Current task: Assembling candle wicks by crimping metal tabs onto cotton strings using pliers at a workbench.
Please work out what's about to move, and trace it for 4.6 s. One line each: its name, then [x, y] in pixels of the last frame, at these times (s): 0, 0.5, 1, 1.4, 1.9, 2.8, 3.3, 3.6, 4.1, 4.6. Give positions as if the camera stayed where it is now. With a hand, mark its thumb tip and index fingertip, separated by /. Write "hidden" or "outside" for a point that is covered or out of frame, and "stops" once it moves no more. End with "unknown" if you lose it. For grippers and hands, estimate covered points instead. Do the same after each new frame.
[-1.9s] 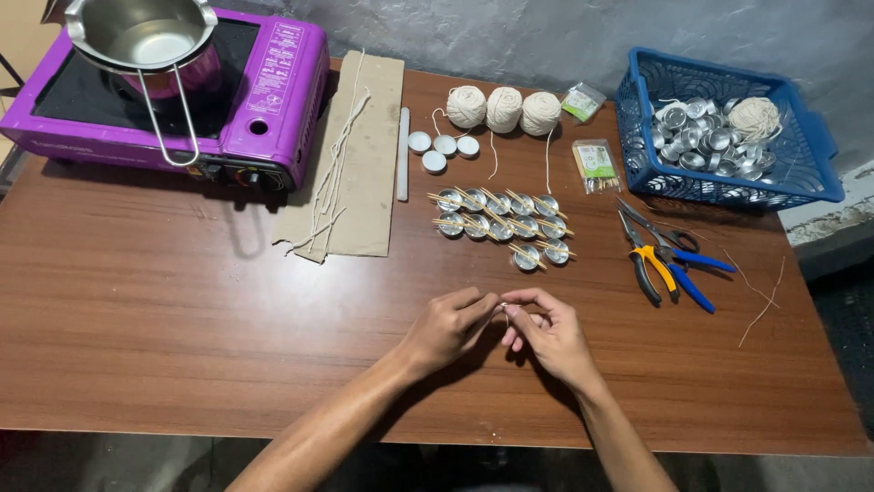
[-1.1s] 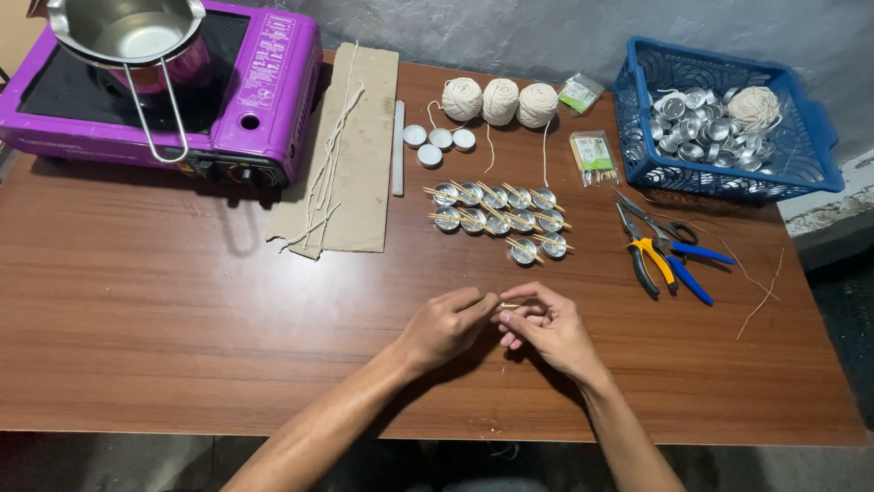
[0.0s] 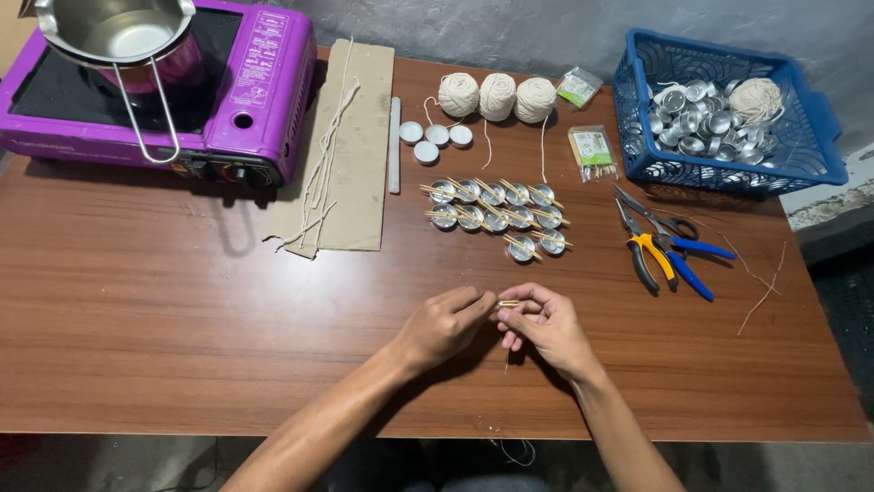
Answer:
thin copper wire: [507, 366] [510, 367] [530, 361] [566, 393] [556, 402] [523, 385] [520, 379] [520, 380] [525, 391] [512, 384]

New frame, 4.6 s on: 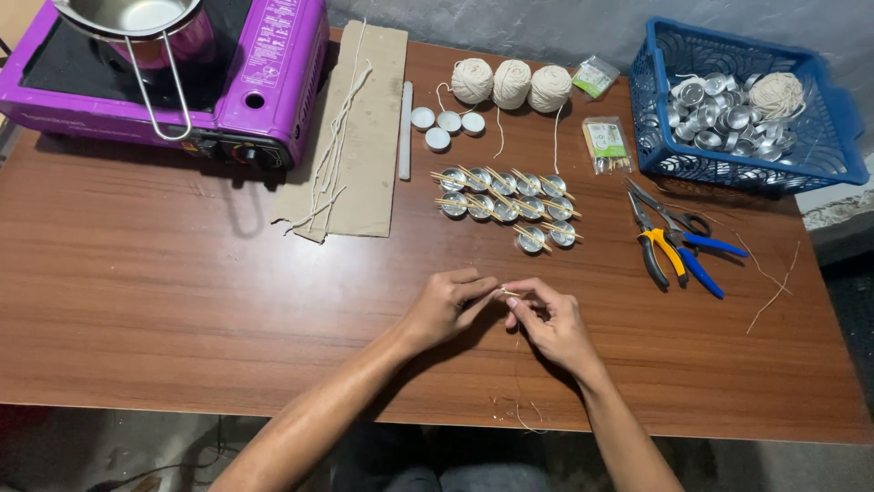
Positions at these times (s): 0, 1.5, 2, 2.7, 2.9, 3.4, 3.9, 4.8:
pair of wooden toothpicks: [507, 292] [508, 289] [509, 295] [509, 294] [508, 295] [508, 295] [508, 292] [510, 315]
thin copper wire: [519, 376] [506, 369] [518, 360] [516, 390] [519, 391] [519, 392] [514, 391] [516, 337]
left hand: [494, 294]/[504, 291] [497, 293]/[505, 293] [499, 299]/[510, 294] [496, 298]/[508, 294] [493, 297]/[507, 294] [492, 295]/[507, 289] [493, 294]/[508, 288] [498, 312]/[514, 302]
right hand: [508, 302]/[497, 286] [512, 300]/[512, 283] [509, 304]/[510, 291] [509, 302]/[511, 291] [509, 303]/[512, 293] [509, 303]/[510, 290] [509, 301]/[510, 288] [511, 308]/[507, 308]

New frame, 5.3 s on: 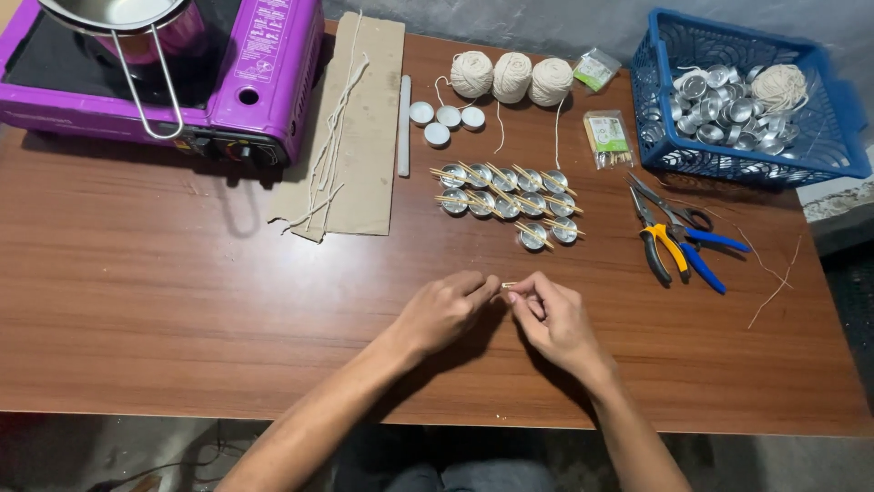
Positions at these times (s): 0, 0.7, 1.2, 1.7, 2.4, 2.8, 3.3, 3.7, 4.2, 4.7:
pair of wooden toothpicks: [504, 286] [505, 279] [517, 308] [515, 311] [508, 303] [506, 305] [503, 302] stops
thin copper wire: [513, 295] [510, 297] [520, 291] [529, 298] [579, 278] [579, 278] [576, 274] [576, 272] [576, 272] [652, 292]
blue-handled wire cutters: [694, 247] [694, 247] [694, 247] [694, 247] [691, 248] [730, 256] [551, 312] [546, 311] stops
left hand: [487, 300]/[496, 289] [485, 287]/[496, 285] [505, 310]/[522, 306] [506, 315]/[518, 313] [506, 308]/[506, 306] [503, 309]/[502, 307] [495, 307]/[496, 306] stops
right hand: [513, 300]/[512, 297] [510, 309]/[509, 314] [515, 290]/[511, 286] [527, 298]/[525, 286] [693, 284]/[708, 233] [736, 282]/[735, 241] [560, 332]/[556, 301] [553, 329]/[550, 301] [547, 330]/[548, 307] [546, 328]/[549, 313]

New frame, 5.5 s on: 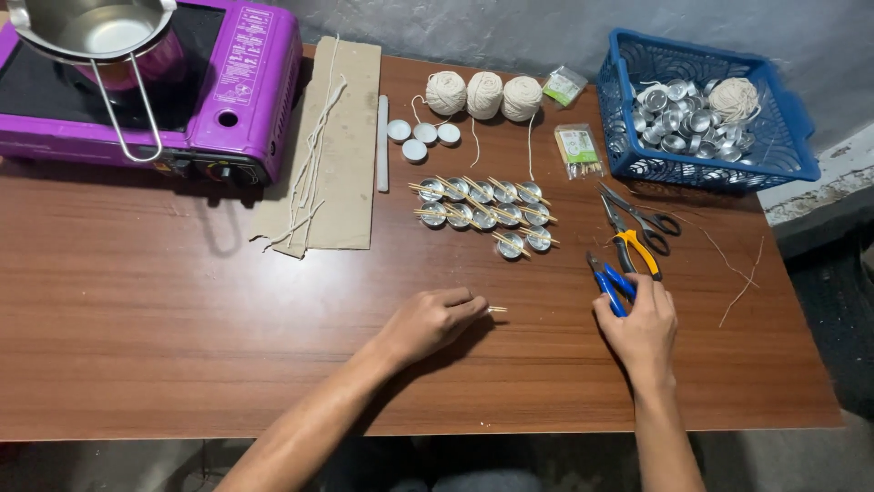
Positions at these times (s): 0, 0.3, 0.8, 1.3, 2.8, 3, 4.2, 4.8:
left hand: [479, 314]/[479, 311] [482, 316]/[483, 314] [476, 311]/[488, 307] [482, 307]/[495, 305] [477, 301]/[486, 290] stops
right hand: [608, 297]/[626, 280] [604, 292]/[635, 275] [506, 314]/[505, 297] [491, 308]/[489, 294] [494, 309]/[491, 308] [494, 306]/[491, 306] [489, 310]/[486, 297] [492, 306]/[486, 305]

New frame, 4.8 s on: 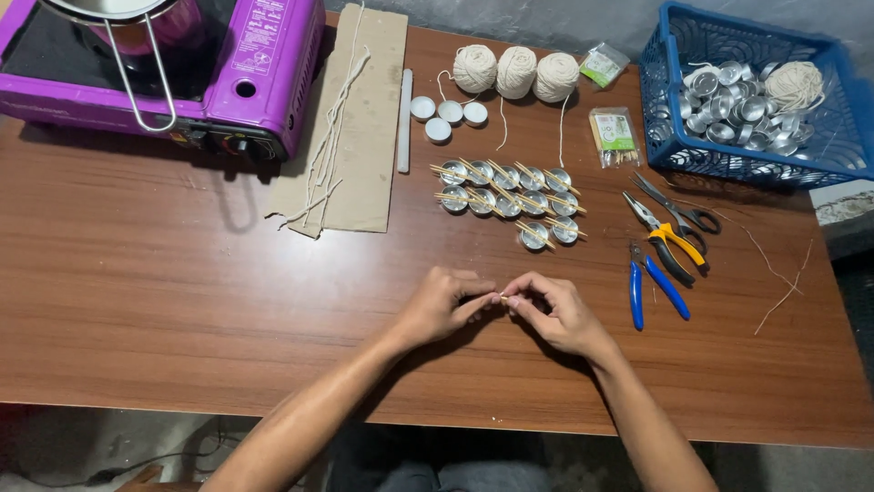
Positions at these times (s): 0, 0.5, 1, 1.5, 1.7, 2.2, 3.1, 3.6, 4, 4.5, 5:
pair of wooden toothpicks: [503, 298] [507, 300] [507, 299] [503, 297] [501, 294] [502, 300] [494, 271] [492, 268] [492, 268] [491, 268] [497, 273]
yellow and black needle-nose pliers: [662, 234] [662, 234] [662, 234] [662, 234] [662, 234] [662, 234] [664, 236] [668, 234] [729, 206] [807, 237] [597, 323]
left hand: [496, 296]/[509, 287] [496, 295]/[508, 288] [496, 297]/[509, 287] [498, 300]/[508, 288] [496, 295]/[503, 288] [496, 289]/[487, 319] [485, 270]/[475, 292] [482, 269]/[473, 291] [479, 267]/[471, 291] [478, 267]/[466, 291] [482, 273]/[470, 297]
right hand: [510, 301]/[504, 299] [507, 309]/[508, 298] [506, 302]/[506, 297] [507, 303]/[503, 300] [510, 305]/[507, 303] [513, 313]/[505, 306] [670, 267]/[682, 245] [673, 252]/[685, 250] [760, 232]/[747, 224] [788, 284]/[780, 293] [592, 365]/[573, 319]

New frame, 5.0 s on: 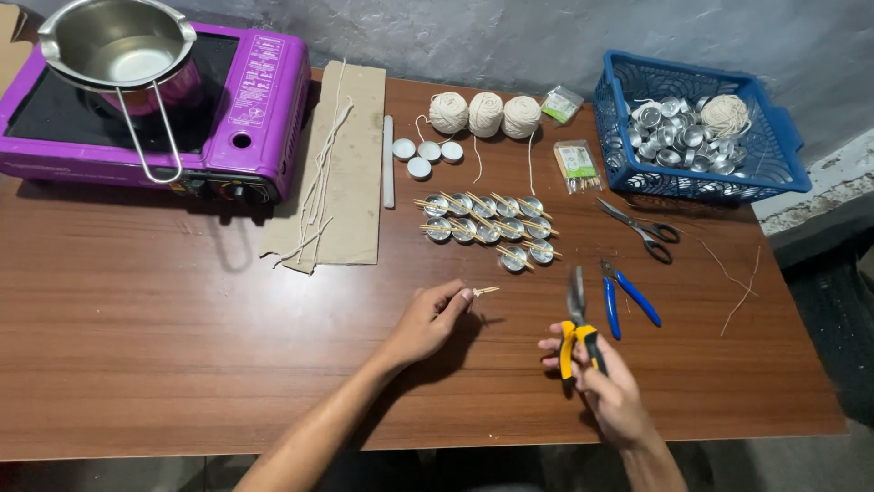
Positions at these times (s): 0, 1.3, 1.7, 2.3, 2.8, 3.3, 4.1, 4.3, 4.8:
yellow and black needle-nose pliers: [578, 332] [505, 341] [502, 340] [502, 344] [503, 344] [502, 342] [567, 329] [570, 325] [571, 310]
right hand: [577, 372]/[555, 330] [514, 382]/[493, 357] [510, 374]/[492, 358] [500, 386]/[496, 364] [500, 386]/[506, 371] [502, 384]/[487, 369] [561, 346]/[534, 322] [555, 354]/[535, 318] [574, 321]/[558, 283]

